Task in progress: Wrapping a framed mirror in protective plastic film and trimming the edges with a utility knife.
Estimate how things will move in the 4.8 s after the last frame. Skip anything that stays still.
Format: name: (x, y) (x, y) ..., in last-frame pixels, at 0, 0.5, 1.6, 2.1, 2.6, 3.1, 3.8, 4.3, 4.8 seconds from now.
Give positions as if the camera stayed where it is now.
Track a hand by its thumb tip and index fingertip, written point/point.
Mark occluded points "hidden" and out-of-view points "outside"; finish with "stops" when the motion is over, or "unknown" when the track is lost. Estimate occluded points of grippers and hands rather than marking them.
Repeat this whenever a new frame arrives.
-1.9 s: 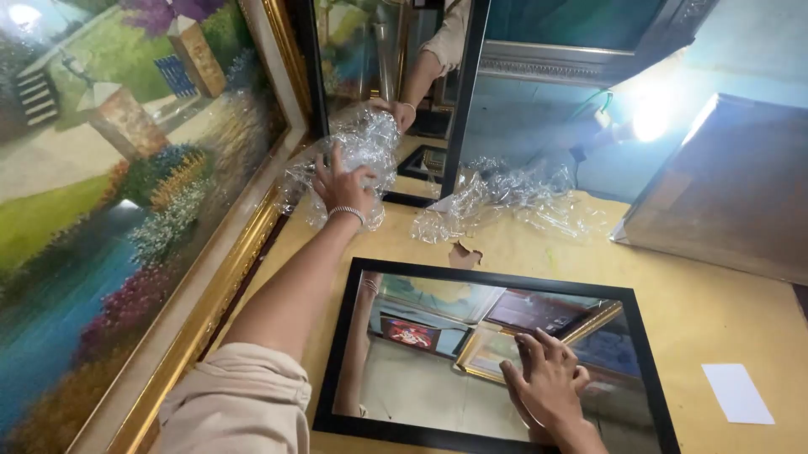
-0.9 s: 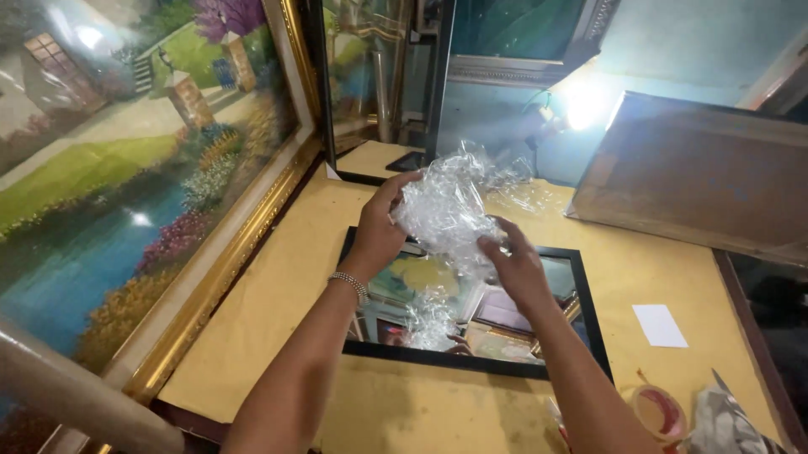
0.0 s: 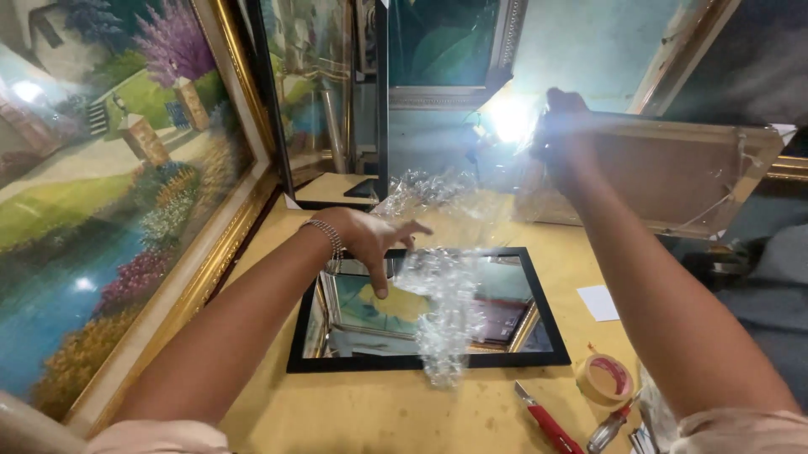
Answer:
clear plastic film sheet: (448, 277) (458, 168) (464, 68) (441, 178) (432, 199) (419, 282) (409, 322) (406, 323) (404, 309)
left hand: (389, 294)/(422, 216) (403, 146)/(416, 144) (253, 75)/(240, 55) (266, 144)/(254, 142) (191, 212)/(200, 218) (231, 327)/(248, 310) (353, 348)/(343, 322) (326, 336)/(308, 316) (375, 293)/(376, 278)
right hand: (555, 114)/(550, 109) outside (684, 149)/(697, 137) (623, 147)/(629, 149) (660, 222)/(651, 212) (614, 315)/(631, 312) (492, 330)/(510, 317) (510, 311)/(523, 300) (425, 282)/(428, 265)

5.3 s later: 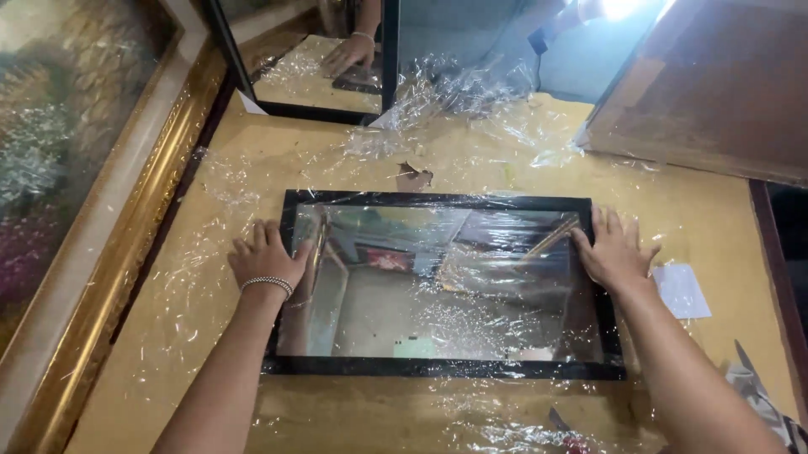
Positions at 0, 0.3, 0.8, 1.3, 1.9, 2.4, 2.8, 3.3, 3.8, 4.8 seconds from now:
black-framed rectangular mirror: (442, 282) (442, 282) (442, 282) (442, 282) (433, 277) (439, 274) (444, 234) (501, 58) (440, 244) (389, 304)
clear plastic film sheet: (427, 288) (424, 285) (424, 287) (424, 283) (419, 277) (423, 275) (434, 242) (493, 51) (440, 203) (386, 305)
left hand: (314, 241)/(279, 215) (392, 225)/(385, 191) (327, 251)/(319, 212) (312, 337)/(289, 300) (287, 322)/(257, 300) (290, 259)/(275, 267) (254, 201)/(253, 213) outside (150, 217)/(189, 188) (219, 283)/(206, 304)
right hand: (573, 224)/(595, 205) (459, 220)/(463, 192) (512, 244)/(527, 217) (541, 318)/(555, 287) (576, 310)/(601, 286) (591, 265)/(599, 262) (634, 222)/(629, 219) outside (790, 282)/(738, 255) (566, 332)/(563, 331)

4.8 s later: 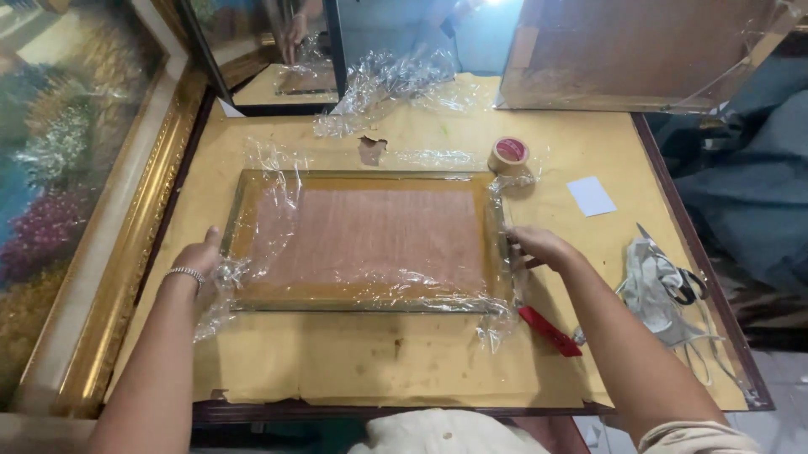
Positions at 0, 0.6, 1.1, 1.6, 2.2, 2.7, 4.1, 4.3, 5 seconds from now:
clear plastic film sheet: (367, 252) (364, 249) (364, 249) (369, 242) (379, 245) (379, 251) (394, 252) (389, 257) (385, 255)
roll of tan packing tape: (509, 155) (513, 138) (610, 117) (644, 231) (633, 240) stops
red utility knife: (547, 329) (547, 329) (547, 329) (547, 329) (535, 316) (538, 312) (615, 281) (624, 306) (624, 306)
left hand: (228, 226)/(216, 257) (477, 206)/(476, 172) (502, 199)/(498, 174) (515, 238)/(498, 249) (505, 301)/(524, 286) (496, 315)/(540, 281) (499, 351)/(488, 349) (482, 299)/(485, 287) (400, 315)/(380, 277)
right hand: (504, 226)/(507, 235) (500, 157)/(505, 148) (623, 128)/(615, 138) (628, 247)/(635, 235) (546, 329)/(551, 310) (552, 332)/(558, 316) (609, 304)/(603, 290) (557, 264)/(560, 249) (525, 273)/(558, 258)

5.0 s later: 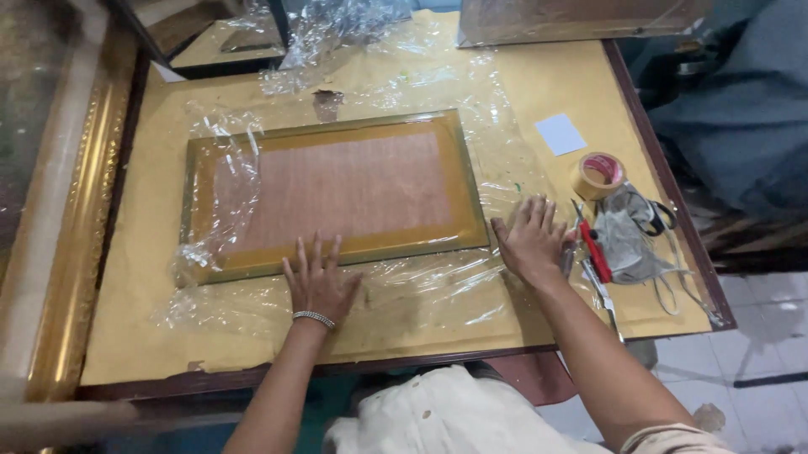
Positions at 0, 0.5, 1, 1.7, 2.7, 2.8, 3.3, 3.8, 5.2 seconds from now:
black-framed rectangular mirror: (332, 194) (332, 194) (329, 196) (347, 188) stops
clear plastic film sheet: (341, 214) (343, 218) (330, 223) (343, 218) (335, 197) (330, 190) (311, 208) (323, 211) (333, 222)
left hand: (363, 274)/(340, 238) (212, 321)/(173, 318) (203, 264)/(171, 254) (192, 233)/(185, 208) (187, 217)/(163, 193) (197, 240)/(175, 220) (182, 303)/(160, 282) (234, 338)/(235, 338) (233, 356)/(219, 357)
right hand: (488, 220)/(522, 201) (423, 232)/(429, 203) (447, 200)/(467, 178) (435, 186)/(443, 164) (209, 197)/(204, 173) (167, 216)/(151, 201) (155, 238)/(144, 207) (261, 273)/(247, 253) (287, 319)/(292, 277)

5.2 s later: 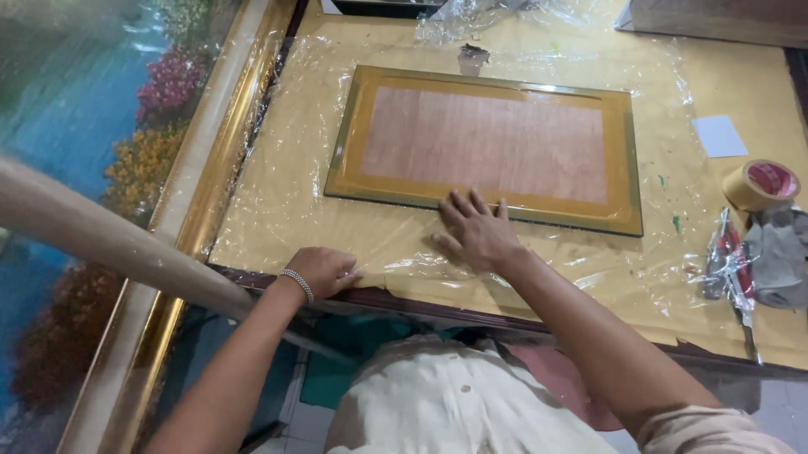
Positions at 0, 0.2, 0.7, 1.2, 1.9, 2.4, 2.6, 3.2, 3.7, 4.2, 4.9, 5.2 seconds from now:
clear plastic film sheet: (473, 170) (482, 167) (480, 141) (485, 142) (476, 135) (481, 143) (478, 147) (477, 145) (474, 133) (474, 128) (477, 149) (486, 163)
left hand: (355, 273)/(340, 271) (345, 240)/(338, 233) (312, 121)/(319, 129) (299, 103)/(309, 109) (488, 194)/(490, 160) (372, 185)/(376, 151) (356, 176)/(347, 140) (325, 144)/(312, 121) (343, 135)/(341, 116) (406, 137)/(398, 107) (446, 78)/(430, 69) (422, 66)/(434, 35)
right hand: (431, 245)/(436, 208) (511, 277)/(485, 240) (751, 155)/(715, 159) (699, 178)/(689, 184) (578, 181)/(583, 158) (496, 192)/(495, 164) (485, 184)/(487, 156) (444, 146)/(459, 144) (446, 130)/(444, 114) (506, 130)/(513, 108) (536, 71)/(542, 61) (549, 60)/(546, 46)

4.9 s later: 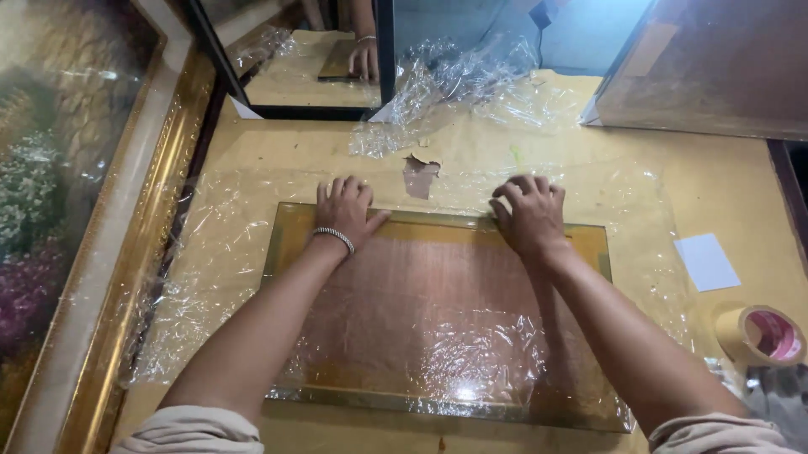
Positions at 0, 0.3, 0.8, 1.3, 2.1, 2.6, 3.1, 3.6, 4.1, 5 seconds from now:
left hand: (386, 213)/(367, 201) (360, 186)/(371, 147) (361, 203)/(379, 177) (306, 236)/(324, 223) (378, 221)/(383, 221) (256, 228)/(255, 229) (255, 177)/(231, 216) (242, 151)/(204, 203) (197, 211)/(192, 223) (176, 205)/(191, 208)
right hand: (493, 204)/(499, 195) (507, 182)/(503, 163) (513, 226)/(512, 210) (539, 277)/(524, 252) (585, 284)/(592, 285) (594, 300)/(591, 290) (453, 275)/(457, 240) (439, 274)/(452, 232) stops

